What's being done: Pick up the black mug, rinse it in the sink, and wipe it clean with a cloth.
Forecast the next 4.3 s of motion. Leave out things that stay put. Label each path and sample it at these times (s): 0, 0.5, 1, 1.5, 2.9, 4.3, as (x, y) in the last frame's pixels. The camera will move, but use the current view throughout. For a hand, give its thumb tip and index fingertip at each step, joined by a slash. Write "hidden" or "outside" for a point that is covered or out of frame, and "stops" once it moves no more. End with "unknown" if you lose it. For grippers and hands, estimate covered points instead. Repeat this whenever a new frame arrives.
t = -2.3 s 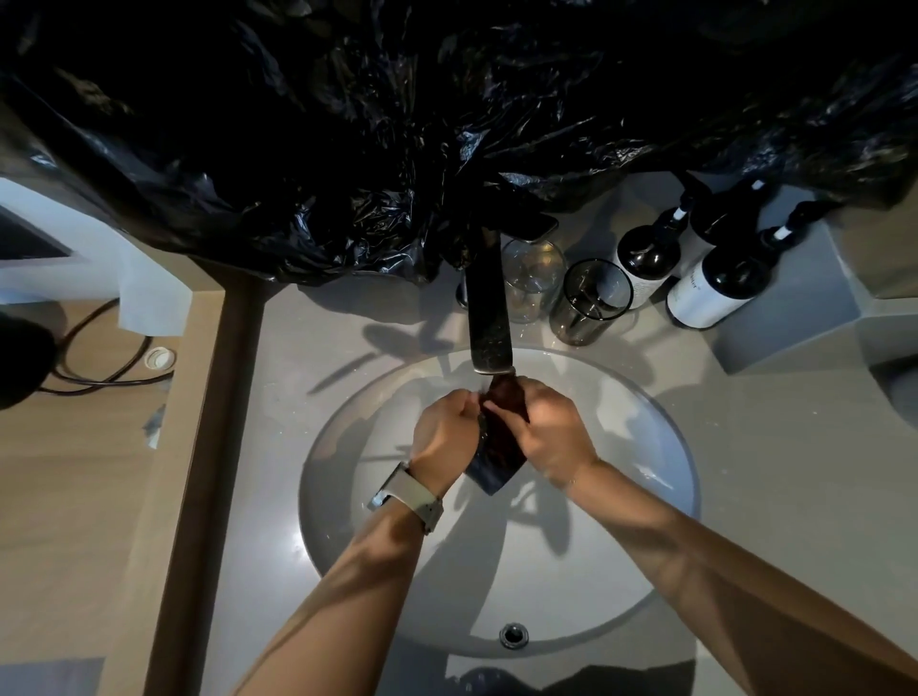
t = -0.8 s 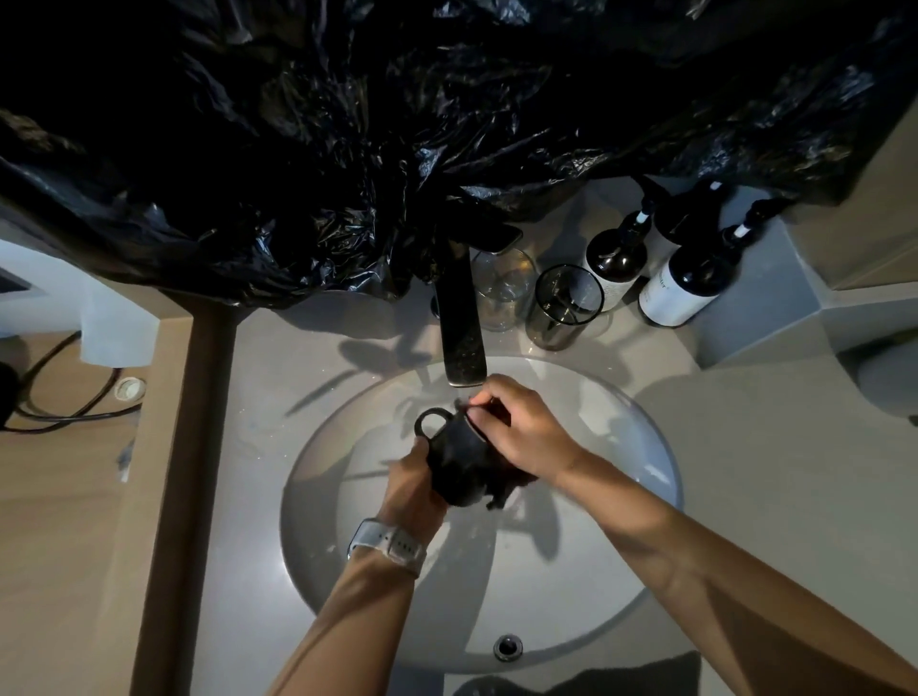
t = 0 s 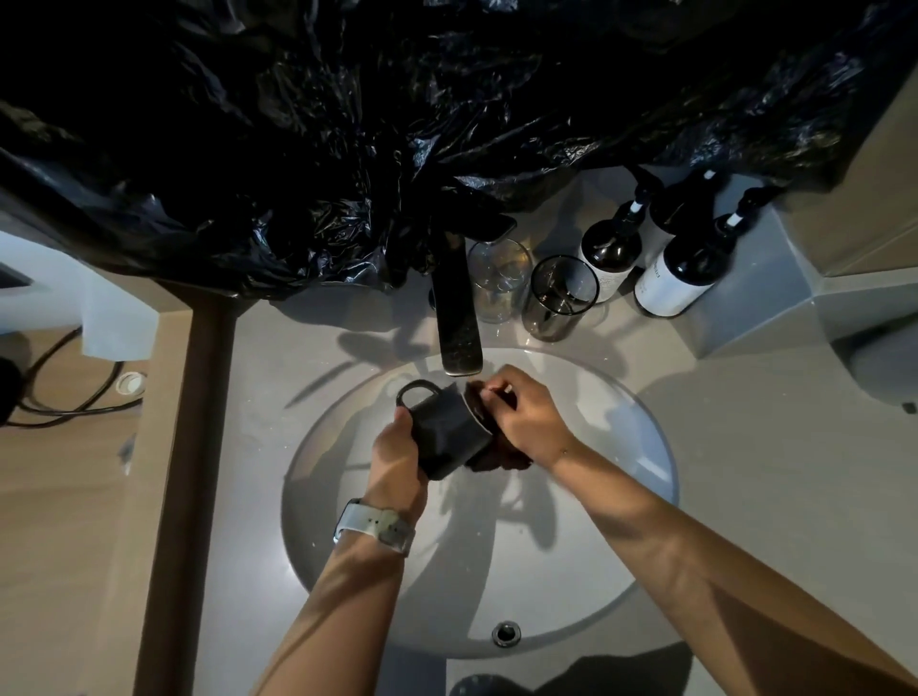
black mug: (446, 431) (469, 420) (451, 418) (475, 419) (453, 431) (443, 439)
dark brown cloth: (498, 438) (552, 458) (523, 481) (540, 495) (482, 429) (561, 496)
left hand: (404, 407)/(430, 413) (477, 419)/(468, 421) (453, 419)/(455, 425) (471, 414)/(512, 426) (430, 396)/(437, 404) (473, 444)/(450, 398)
right hand: (482, 392)/(484, 395) (510, 412)/(505, 415) (485, 433)/(501, 444) (523, 451)/(530, 460) (444, 413)/(440, 429) (542, 458)/(579, 482)

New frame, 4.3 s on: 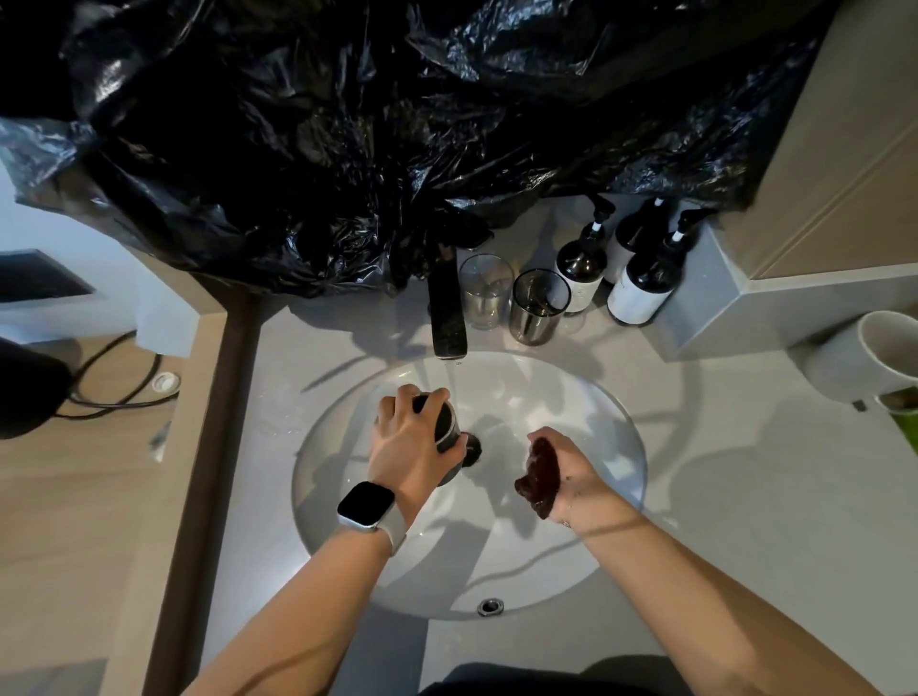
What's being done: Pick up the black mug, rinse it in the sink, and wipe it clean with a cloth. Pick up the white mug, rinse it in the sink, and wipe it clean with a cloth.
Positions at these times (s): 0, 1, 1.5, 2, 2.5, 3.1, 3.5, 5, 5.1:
black mug: (436, 428) (556, 382) (620, 332) stops
white mug: (865, 357) (865, 357) (865, 357) (865, 357) (865, 357) (836, 364) (825, 407) (459, 411) (460, 410)
dark brown cloth: (539, 476) (631, 458) (663, 387) (688, 408) outside outside outside (509, 435) (508, 434)
left hand: (462, 429)/(443, 390) (525, 364)/(559, 381) (552, 368)/(560, 373) (533, 443)/(538, 430) (734, 454)/(748, 440) outside (857, 416)/(873, 440) (433, 423)/(428, 447) (437, 424)/(429, 446)
right hand: (524, 445)/(554, 460) (599, 413)/(606, 428) (647, 355)/(641, 363) (664, 379)/(668, 381) (901, 405)/(897, 415) outside outside (482, 405)/(497, 425) (484, 404)/(499, 427)

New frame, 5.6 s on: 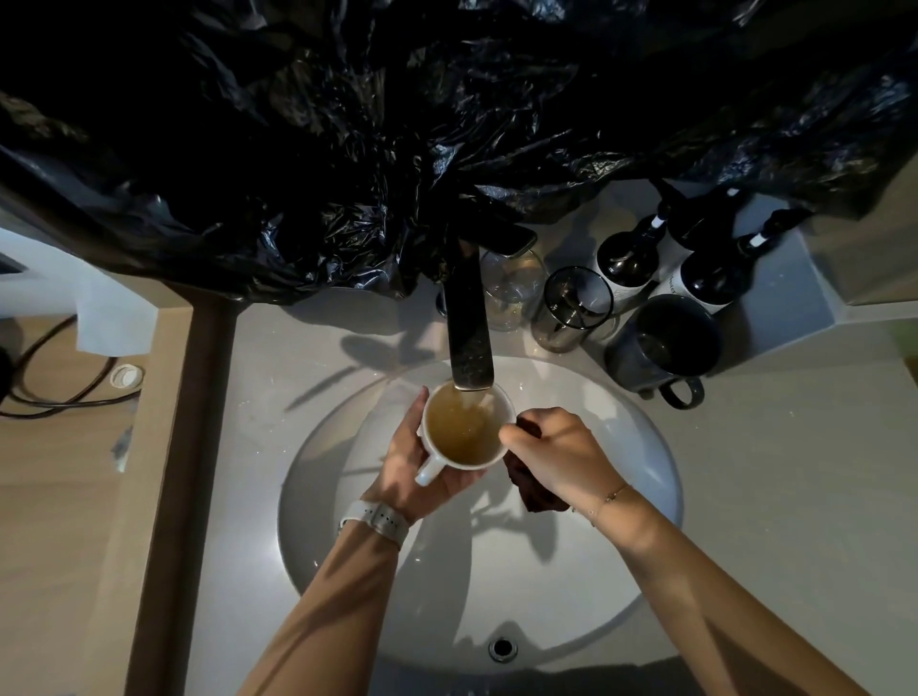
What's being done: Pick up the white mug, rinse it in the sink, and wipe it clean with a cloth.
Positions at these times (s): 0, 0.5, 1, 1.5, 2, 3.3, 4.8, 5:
white mug: (466, 426) (439, 444) (469, 430) (470, 435) (460, 447) (459, 450) (451, 439) (452, 435)
dark brown cloth: (532, 472) (596, 531) (595, 480) (493, 430) (487, 445) (534, 430) (484, 442) (485, 450)
left hand: (429, 390)/(477, 412) (437, 406)/(422, 396) (451, 400)/(465, 421) (461, 398)/(486, 411) (435, 405)/(481, 419) (427, 421)/(448, 428) (441, 393)/(449, 394) (439, 403)/(450, 399)
right hand: (508, 435)/(534, 459) (571, 478)/(594, 518) (588, 472)/(590, 443) (493, 432)/(471, 406) (458, 422)/(449, 427) (543, 392)/(539, 416) (456, 421)/(453, 418) (455, 442)/(454, 430)

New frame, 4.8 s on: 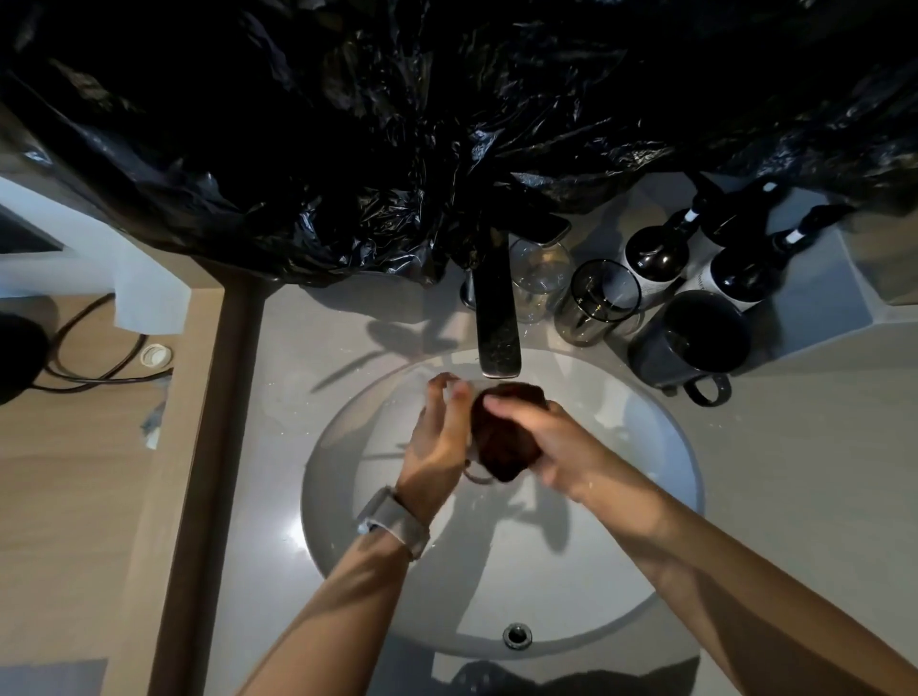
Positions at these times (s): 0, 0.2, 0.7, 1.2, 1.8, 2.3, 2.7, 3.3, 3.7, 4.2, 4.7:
white mug: (472, 428) (473, 424) (479, 413) (478, 422) (481, 422) (469, 439) (486, 439) (485, 458) (469, 453) (483, 466) (489, 476)
dark brown cloth: (506, 431) (507, 439) (501, 441) (498, 447) (500, 455) (494, 463) (574, 421) (500, 401) (538, 397) (505, 416) (499, 409)
left hand: (465, 380)/(472, 383) (463, 390)/(472, 388) (465, 379)/(472, 384) (452, 386)/(491, 403) (443, 397)/(488, 409) (440, 415)/(489, 422) (452, 392)/(468, 404) (469, 394)/(470, 402) (449, 399)/(460, 422) (464, 405)/(471, 413) (476, 404)/(485, 418)
right hand: (479, 409)/(476, 407) (478, 429)/(476, 418) (477, 437)/(479, 433) (470, 464)/(477, 460) (471, 473)/(478, 462) (467, 465)/(483, 464) (574, 386)/(562, 384) (475, 398)/(471, 386) (530, 366)/(513, 372) (501, 396)/(479, 386) (481, 396)/(481, 402)

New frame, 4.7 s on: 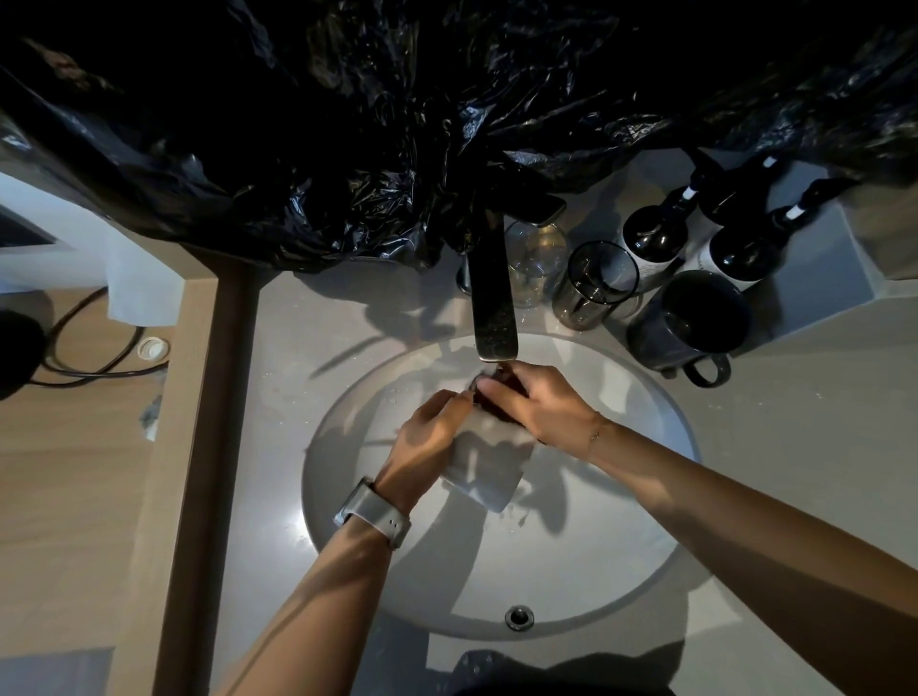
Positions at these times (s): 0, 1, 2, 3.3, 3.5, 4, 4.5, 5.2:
white mug: (488, 461) (463, 423) (463, 415) (479, 415) (465, 415) (474, 410) (479, 407) (495, 440)
dark brown cloth: (498, 395) (507, 423) (501, 434) (536, 401) (527, 440) (522, 418) (540, 408) (534, 422)
left hand: (474, 389)/(483, 404) (471, 389)/(479, 400) (451, 391)/(455, 409) (454, 381)/(481, 387) (445, 379)/(472, 389) (460, 365)/(480, 375) (469, 362)/(478, 366) (489, 406)/(467, 393)
right hand: (479, 381)/(479, 388) (490, 403)/(490, 393) (503, 399)/(494, 400) (514, 366)/(514, 352) (504, 406)/(499, 396) (513, 365)/(505, 357) (525, 386)/(519, 377) (530, 377)/(513, 383)

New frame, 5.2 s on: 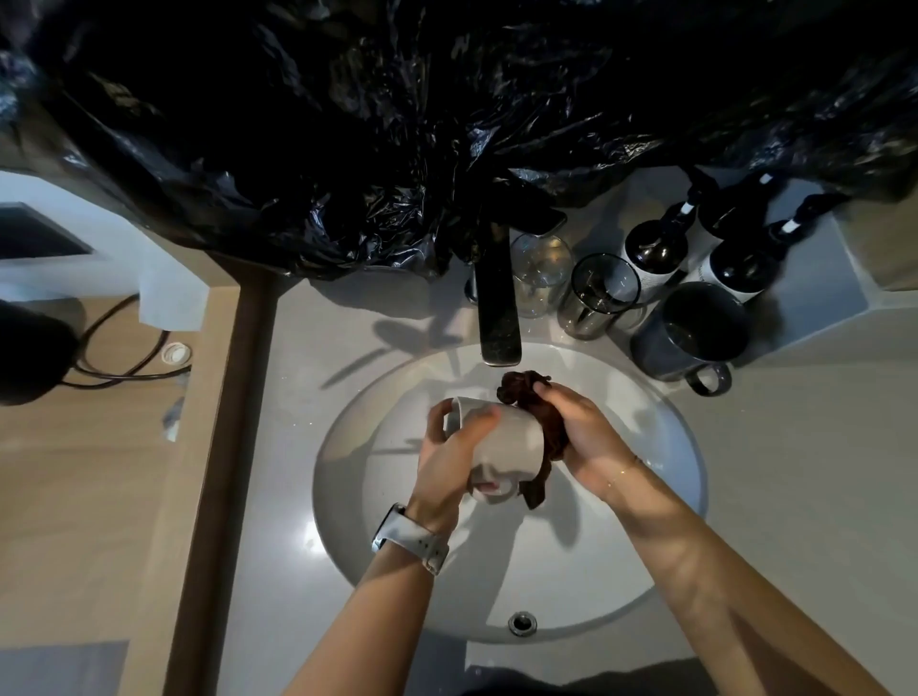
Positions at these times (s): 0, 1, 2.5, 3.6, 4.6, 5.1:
white mug: (499, 445) (511, 405) (488, 406) (497, 416) (509, 421) (498, 413)
dark brown cloth: (538, 428) (544, 437) (517, 429) (516, 412) (514, 412) (531, 414)
left hand: (494, 410)/(473, 399) (478, 412)/(482, 441) (463, 410)/(458, 443) (488, 413)/(477, 450) (482, 431)/(482, 469) (496, 431)/(480, 467)
right hand: (535, 384)/(518, 390) (549, 396)/(509, 401) (499, 409)/(488, 405) (530, 421)/(508, 409) (512, 429)/(511, 441) (495, 417)/(514, 412)

